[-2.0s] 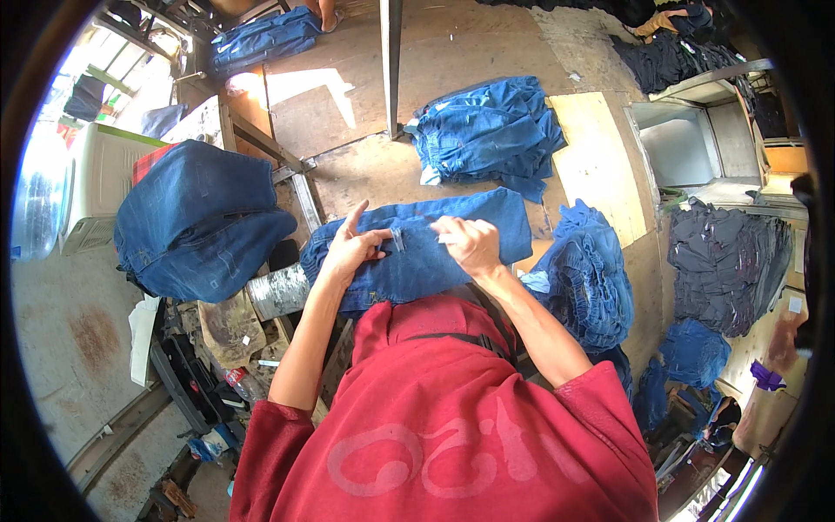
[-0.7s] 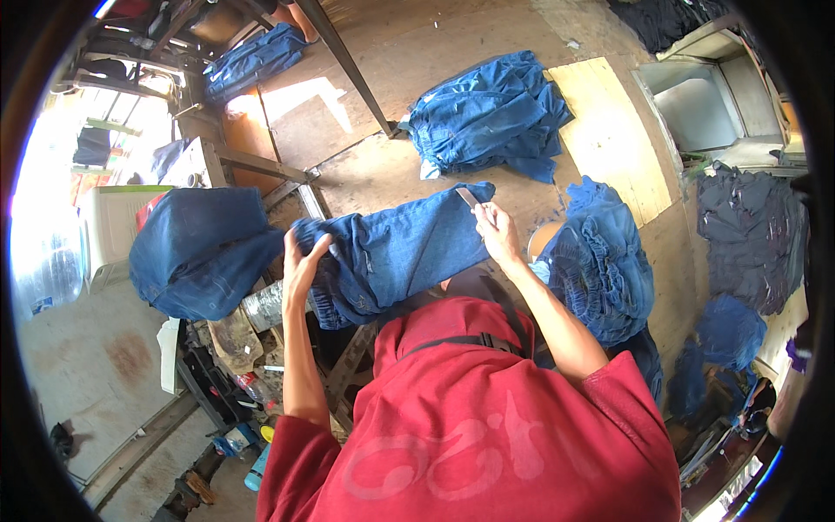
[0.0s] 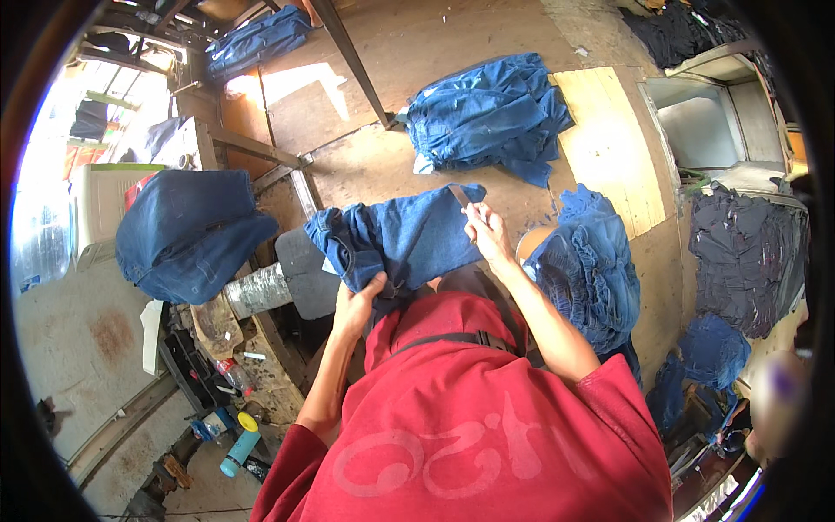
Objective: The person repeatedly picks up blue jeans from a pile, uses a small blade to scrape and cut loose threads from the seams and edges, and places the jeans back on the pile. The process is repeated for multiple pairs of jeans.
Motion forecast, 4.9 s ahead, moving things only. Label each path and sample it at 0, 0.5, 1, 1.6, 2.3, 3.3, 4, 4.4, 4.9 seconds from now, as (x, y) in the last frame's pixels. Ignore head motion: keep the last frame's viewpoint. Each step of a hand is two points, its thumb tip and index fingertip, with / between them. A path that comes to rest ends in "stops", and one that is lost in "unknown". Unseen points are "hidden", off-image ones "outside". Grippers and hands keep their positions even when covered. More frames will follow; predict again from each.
blue jeans: (398, 241) (386, 245) (408, 234) (409, 233) (414, 230) (414, 225) (420, 227) (419, 225) (417, 232)
small blade: (465, 201) (485, 203) (473, 230) (457, 224) (451, 224) (452, 223) (464, 235) (460, 248) (463, 215)
left hand: (385, 276)/(383, 270) (319, 251)/(322, 246) (397, 247)/(404, 248) (412, 254)/(423, 257) (426, 246)/(427, 249) (428, 247)/(424, 242) (428, 238)/(421, 239) (424, 237)/(422, 239) (417, 256)/(419, 248)
right hand: (469, 205)/(462, 215) (488, 213)/(476, 216) (459, 239)/(460, 245) (441, 234)/(449, 246) (441, 234)/(444, 240) (441, 242)/(446, 247) (472, 243)/(477, 242) (462, 245)/(467, 240) (464, 225)/(476, 230)

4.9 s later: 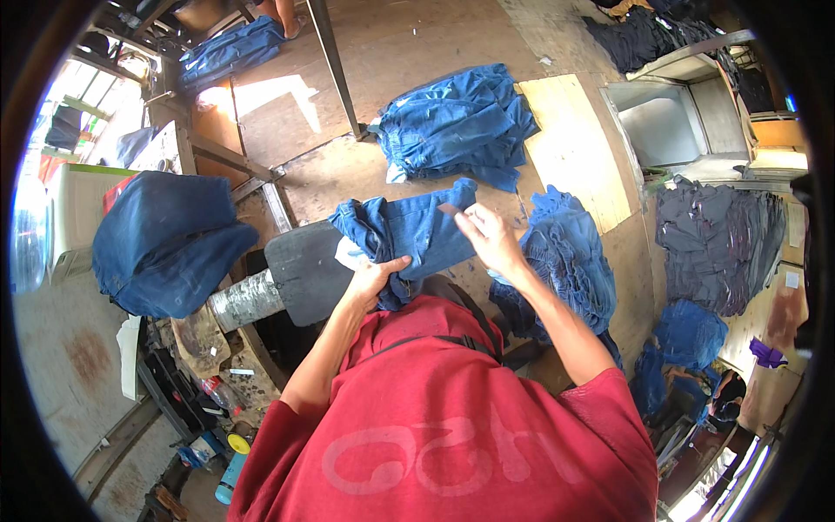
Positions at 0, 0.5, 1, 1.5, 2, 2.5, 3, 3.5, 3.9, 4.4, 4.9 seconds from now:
small blade: (454, 213) (434, 236) (427, 244) (430, 242) (429, 249) (426, 243) (430, 238) (434, 232) (445, 253) (442, 242) (437, 244)
left hand: (409, 256)/(408, 249) (405, 256)/(407, 256) (411, 255)/(409, 256) (407, 256)/(404, 253) (407, 255)/(409, 255) (408, 255)/(405, 254) (406, 256)/(406, 252) (407, 249)/(407, 251) (404, 278)/(410, 259) (395, 277)/(403, 249) (394, 276)/(401, 235)
right hand: (455, 222)/(466, 227) (424, 249)/(428, 253) (417, 255)/(424, 263) (418, 254)/(428, 261) (427, 249)/(432, 255) (418, 249)/(425, 258) (417, 250)/(427, 258) (422, 246)/(421, 251) (452, 258)/(458, 262) (444, 257)/(451, 258) (439, 247)/(451, 246)

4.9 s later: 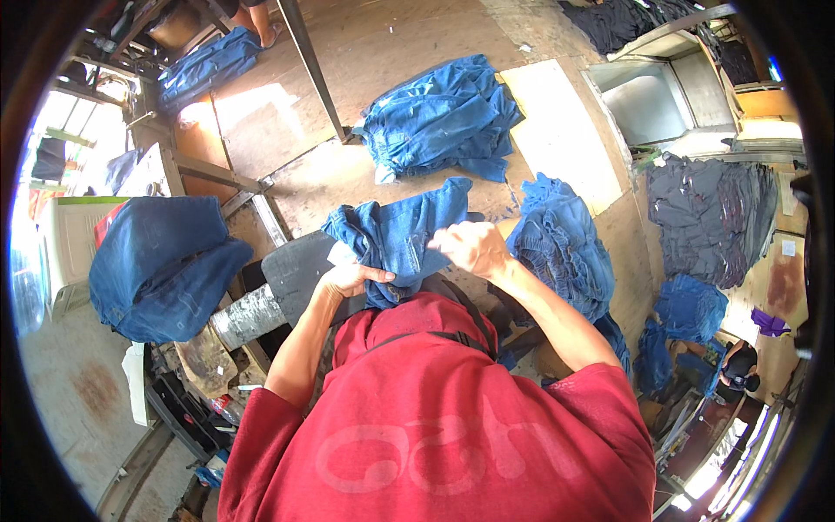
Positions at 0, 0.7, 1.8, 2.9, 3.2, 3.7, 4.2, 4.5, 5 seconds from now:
blue jeans: (398, 235) (397, 237) (396, 244) (382, 244) (384, 239) (383, 255) (430, 221) (440, 210) (389, 249)
small blade: (432, 244) (434, 240) (428, 212) (251, 319) (338, 269) (477, 198) hidden hidden hidden
left hand: (392, 279)/(396, 237) (388, 277)/(391, 242) (401, 237)/(395, 228) (368, 308)/(351, 298) (374, 303)/(363, 294) (363, 327)/(356, 317) (410, 288)/(412, 286) (428, 220)/(437, 217) (328, 321)/(331, 306)
right hand: (434, 247)/(446, 245) (433, 250)/(442, 241) (433, 222)/(426, 230) (276, 312)/(267, 305) (226, 342)/(214, 335) (467, 209)/(474, 216) (544, 173)/(547, 186) (510, 218)/(512, 230) (451, 271)/(451, 283)

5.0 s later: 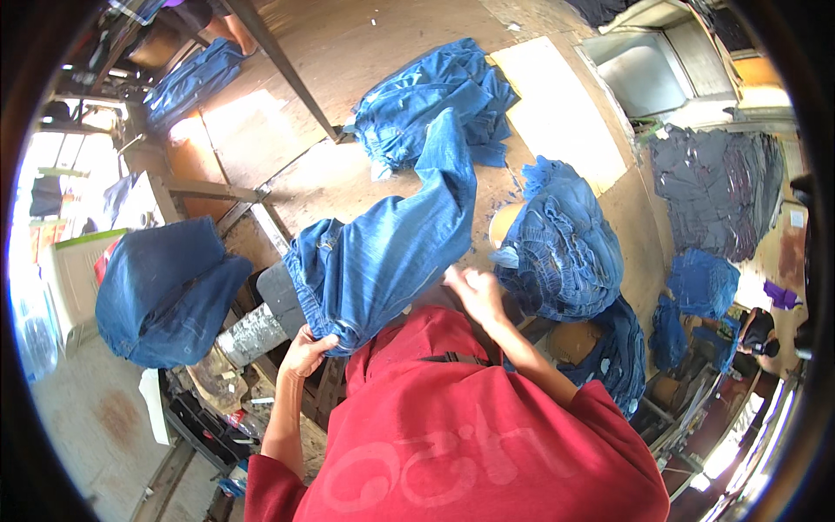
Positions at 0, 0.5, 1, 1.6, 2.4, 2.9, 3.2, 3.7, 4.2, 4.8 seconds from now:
blue jeans: (385, 254) (381, 260) (363, 267) (366, 255) (364, 252) (363, 247) (363, 255) (363, 255) (365, 251) (366, 263)
left hand: (330, 332)/(332, 317) (315, 331)/(307, 325) (329, 259)/(321, 250) (332, 246)/(326, 238) (333, 250)/(329, 238) (331, 247)/(329, 236) (332, 249)/(330, 236) (332, 248)/(330, 235) (333, 247)/(330, 236) (346, 340)/(348, 323)
right hand: (450, 272)/(452, 283) (504, 238)/(502, 249) (443, 264)/(443, 252) (350, 275)/(345, 262) (346, 279)/(341, 267) (344, 267)/(339, 260) (353, 279)/(347, 273) (353, 281)/(349, 273) (351, 276)/(346, 266) (377, 318)/(374, 312)

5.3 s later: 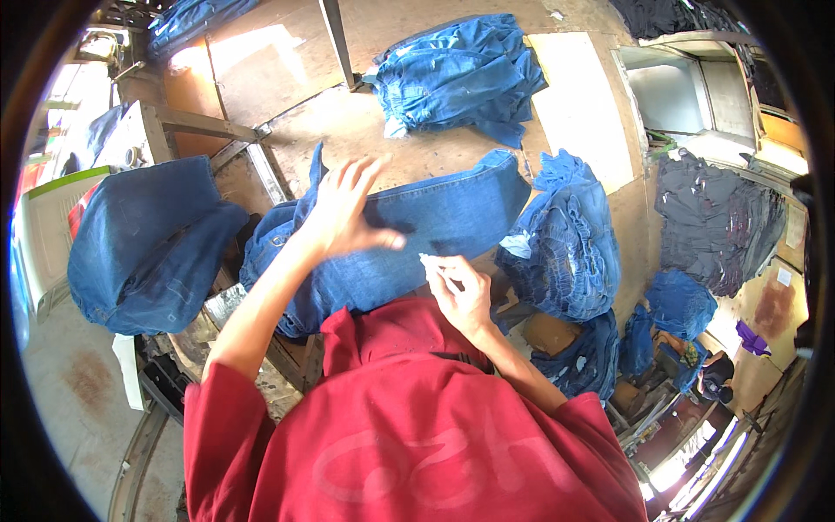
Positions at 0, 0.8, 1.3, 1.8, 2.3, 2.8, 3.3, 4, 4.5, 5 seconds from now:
blue jeans: (389, 248) (382, 229) (382, 225) (384, 227) (385, 229) (385, 231) (385, 231) (384, 230) (383, 230) (395, 233)
small blade: (433, 266) (405, 223) (405, 217) (406, 214) (411, 222) (422, 252) (407, 249) (401, 244) (421, 231) (445, 226)
left hand: (392, 241)/(382, 185) (408, 188)/(386, 188) (410, 184)/(389, 187) (409, 184)/(393, 186) (410, 184)/(390, 187) (410, 184)/(393, 186) (410, 183)/(397, 184) (411, 183)/(396, 185) (408, 178)/(390, 176) (397, 256)/(403, 232)
right hand: (431, 270)/(432, 262) (409, 238)/(408, 230) (410, 229)/(406, 216) (412, 229)/(409, 216) (416, 237)/(414, 226) (420, 259)/(418, 251) (410, 254)/(408, 251) (405, 251)/(404, 253) (421, 240)/(422, 226) (447, 217)/(451, 215)

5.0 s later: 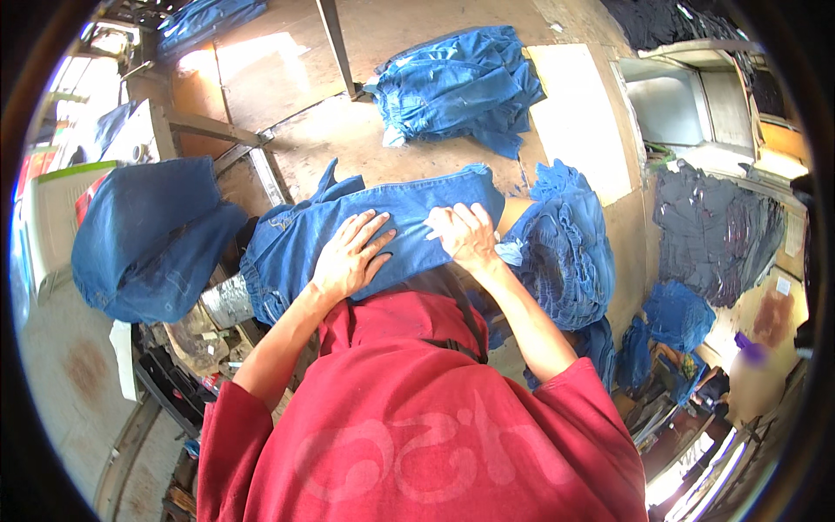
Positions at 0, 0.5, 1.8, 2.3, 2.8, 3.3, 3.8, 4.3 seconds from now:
blue jeans: (385, 235) (369, 246) (348, 249) (349, 246) (342, 252) stops
small blade: (433, 230) hidden (192, 341) (372, 275) (358, 286) (354, 268) (363, 264) (361, 261)
left hand: (386, 257)/(392, 234) (283, 284)/(239, 290) (331, 282)/(338, 271) (333, 294)/(336, 277) (328, 300)/(329, 279) stops
right hand: (436, 221)/(439, 219) (468, 205)/(466, 194) (207, 341)/(196, 326) (342, 275)/(366, 289) (330, 285)/(342, 290) (333, 277)/(341, 281) (340, 277)/(347, 281) (340, 275)/(348, 282)

